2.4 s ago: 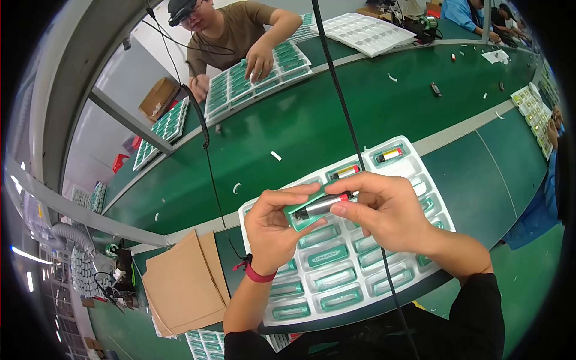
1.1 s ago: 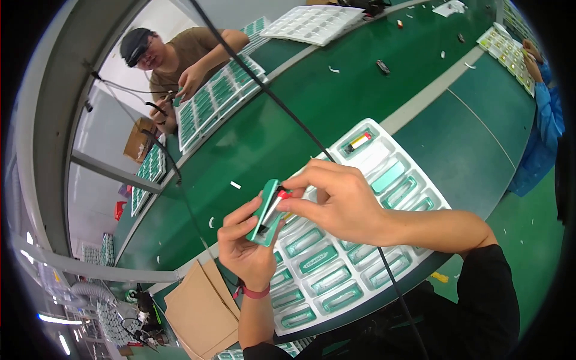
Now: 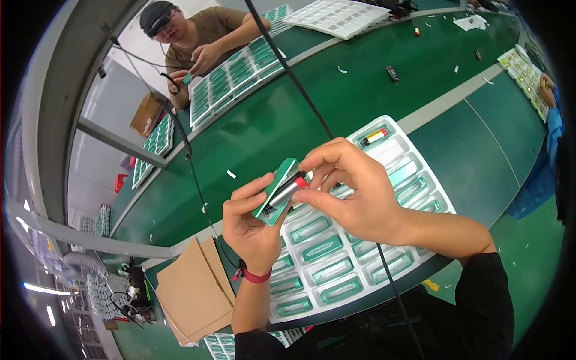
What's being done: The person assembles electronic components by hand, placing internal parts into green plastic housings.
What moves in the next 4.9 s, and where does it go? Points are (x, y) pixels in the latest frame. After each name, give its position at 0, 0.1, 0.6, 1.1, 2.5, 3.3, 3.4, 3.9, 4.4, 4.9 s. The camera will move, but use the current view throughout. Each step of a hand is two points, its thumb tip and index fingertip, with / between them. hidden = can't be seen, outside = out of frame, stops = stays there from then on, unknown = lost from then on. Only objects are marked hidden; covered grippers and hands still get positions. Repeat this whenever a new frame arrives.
green plastic housing: (278, 192) (278, 193) (273, 191) (285, 196) (283, 192) (289, 214) (281, 214) (280, 245) (295, 214) (397, 108)
battery module with red end: (286, 193) (287, 196) (285, 197) (289, 199) (288, 196) (284, 216) (283, 219) (279, 238) (288, 202) (397, 107)
left hand: (291, 203)/(260, 197) (291, 203)/(262, 196) (284, 207)/(259, 192) (301, 210)/(276, 198) (277, 213)/(265, 183) (278, 225)/(275, 194) (275, 217)/(267, 187) (290, 229)/(255, 220) (297, 204)/(273, 193) (253, 191)/(244, 180)
right hand: (301, 199)/(305, 168) (300, 203)/(302, 173) (308, 197)/(305, 177) (305, 199)/(313, 179) (298, 199)/(297, 166) (313, 215)/(307, 199) (311, 209)/(303, 195) (331, 232)/(310, 233) (339, 195)/(319, 183) (404, 114)/(401, 104)

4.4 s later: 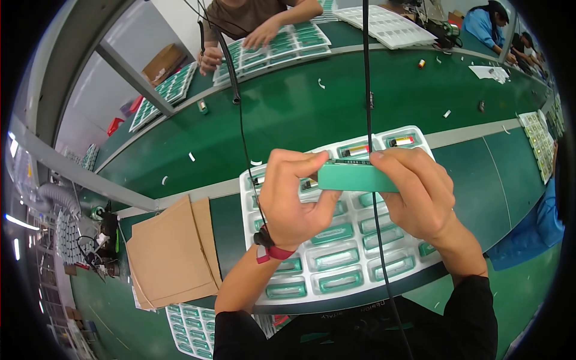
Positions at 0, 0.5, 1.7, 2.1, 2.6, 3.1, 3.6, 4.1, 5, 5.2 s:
green plastic housing: (356, 177) (443, 116) (409, 165) (412, 165) (410, 161) stops
battery module with red end: (353, 163) (444, 116) (408, 164) stops
left hand: (334, 175)/(322, 155) (283, 153)/(276, 140) (243, 184)/(236, 173) (236, 192)/(234, 182) (236, 204)/(234, 193) (230, 199)/(228, 189) (240, 261)/(233, 244) (239, 264)/(232, 248) (247, 271)/(239, 254) (245, 271)/(236, 255)
right hand: (383, 175)/(381, 154) (441, 126)/(439, 117) (415, 163)/(414, 156) (418, 165)/(417, 158) (429, 165)/(428, 160) (428, 148)/(426, 146) (457, 192)/(458, 181) (458, 200)/(460, 185) (468, 208)/(471, 194) (468, 202)/(474, 189)

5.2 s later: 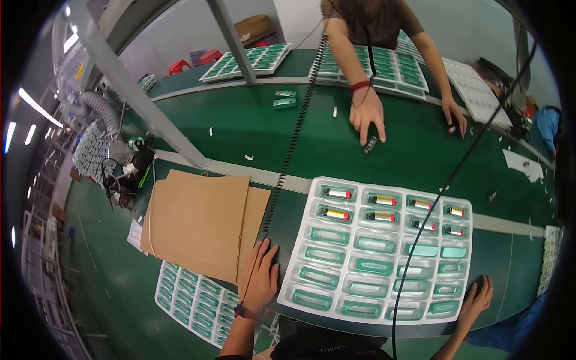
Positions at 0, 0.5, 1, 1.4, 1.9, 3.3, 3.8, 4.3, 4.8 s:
brown cardboard sheets: (202, 225) (202, 225) (202, 225) (193, 219) (201, 214) (203, 209) stops
green housing with battery fitted: (337, 193) (337, 193) (337, 193) (337, 193) (337, 193) (338, 195) (313, 148) (323, 138) (339, 185)
left hand: (276, 265)/(276, 247) (288, 261)/(286, 247) (287, 253)/(285, 244) (261, 241)/(242, 227) (259, 243)/(241, 222) (322, 190)/(327, 185) (305, 146)/(303, 145) (321, 153)/(322, 137) (327, 190)/(332, 176)
right hand: (477, 287)/(486, 278) (497, 249)/(500, 248) (490, 233)/(506, 228) (490, 231)/(501, 225) (491, 231)/(500, 226) (488, 241)/(499, 233) (488, 240)/(499, 232) (487, 241)/(498, 236) (489, 234)/(497, 231)

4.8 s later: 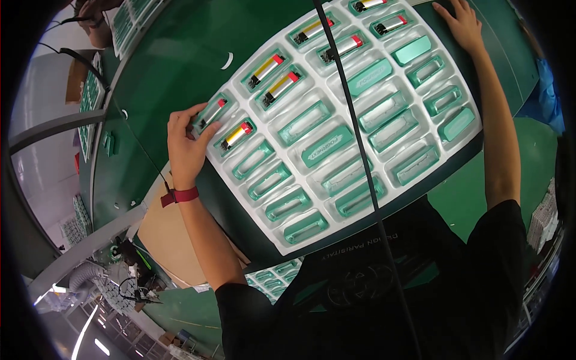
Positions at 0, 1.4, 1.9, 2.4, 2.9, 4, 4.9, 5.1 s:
green plastic housing: (252, 159) (252, 159) hidden hidden hidden (253, 161) (173, 184) (156, 181)
battery module with red end: hidden hidden outside hidden (445, 1) hidden (350, 51) (332, 70)
left hand: (214, 125)/(204, 109) (261, 172)/(257, 170) (245, 173)/(241, 168) (251, 195)/(244, 181) (286, 159)/(275, 138) (252, 174)/(238, 156) (173, 205)/(145, 164) (153, 206)/(141, 151)
right hand: (435, 6)/outside outside outside unknown

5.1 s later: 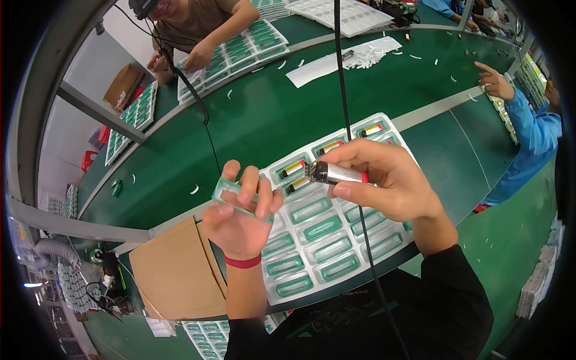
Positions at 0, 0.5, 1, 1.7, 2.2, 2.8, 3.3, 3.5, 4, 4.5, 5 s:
green plastic housing: (243, 200) (293, 237) (289, 224) (269, 218) (227, 216) (247, 174) (293, 175) (296, 184) (299, 185) (294, 177) (289, 171)
battery module with red end: (338, 175) (338, 189) (330, 190) (335, 195) (279, 185) (336, 130) (323, 171) (311, 178) (306, 181) (299, 175) (294, 170)
left hand: (230, 213)/(235, 181) (299, 209)/(301, 201) (306, 205)/(296, 202) (300, 211)/(290, 198) (241, 192)/(231, 179) (241, 174)/(236, 165) (292, 196)/(267, 170) (300, 200)/(278, 177) (304, 201)/(285, 181) (296, 197)/(277, 181) (283, 189)/(261, 185)
right hand: (337, 193)/(322, 164) (336, 202)/(321, 185) (329, 200)/(311, 184) (327, 209)/(307, 192) (303, 206)/(285, 177) (350, 148)/(330, 127) (346, 175)/(335, 149) (332, 184)/(322, 157) (324, 184)/(316, 158) (317, 175)/(323, 154) (305, 173)/(326, 156)

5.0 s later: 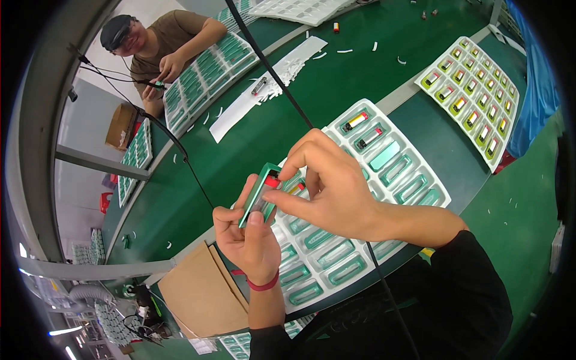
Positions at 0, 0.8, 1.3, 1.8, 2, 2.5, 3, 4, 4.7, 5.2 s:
green plastic housing: (259, 196) (261, 200) (261, 208) (265, 210) (258, 214) (263, 245) (278, 264) (266, 237) (265, 242) (259, 239)
battery module with red end: (265, 194) hidden hidden hidden hidden (255, 237) (278, 264) (266, 237) (266, 242) (259, 239)
left hand: (259, 213)/(240, 213) (260, 214)/(241, 204) (252, 219)/(244, 201) (260, 218)/(255, 197) (254, 210)/(228, 189) (257, 232)/(227, 224) (264, 265)/(243, 273) (260, 244)/(253, 242) (255, 247)/(251, 242) (298, 242)/(291, 228)
right hand: (274, 195)/(290, 175) (278, 206)/(271, 159) (276, 211)/(269, 194) (285, 211)/(274, 195) (293, 202)/(272, 189) (305, 223)/(281, 222) (310, 239)/(307, 227) (356, 154)/(359, 144) (335, 106)/(333, 101) (275, 58)/(282, 58)

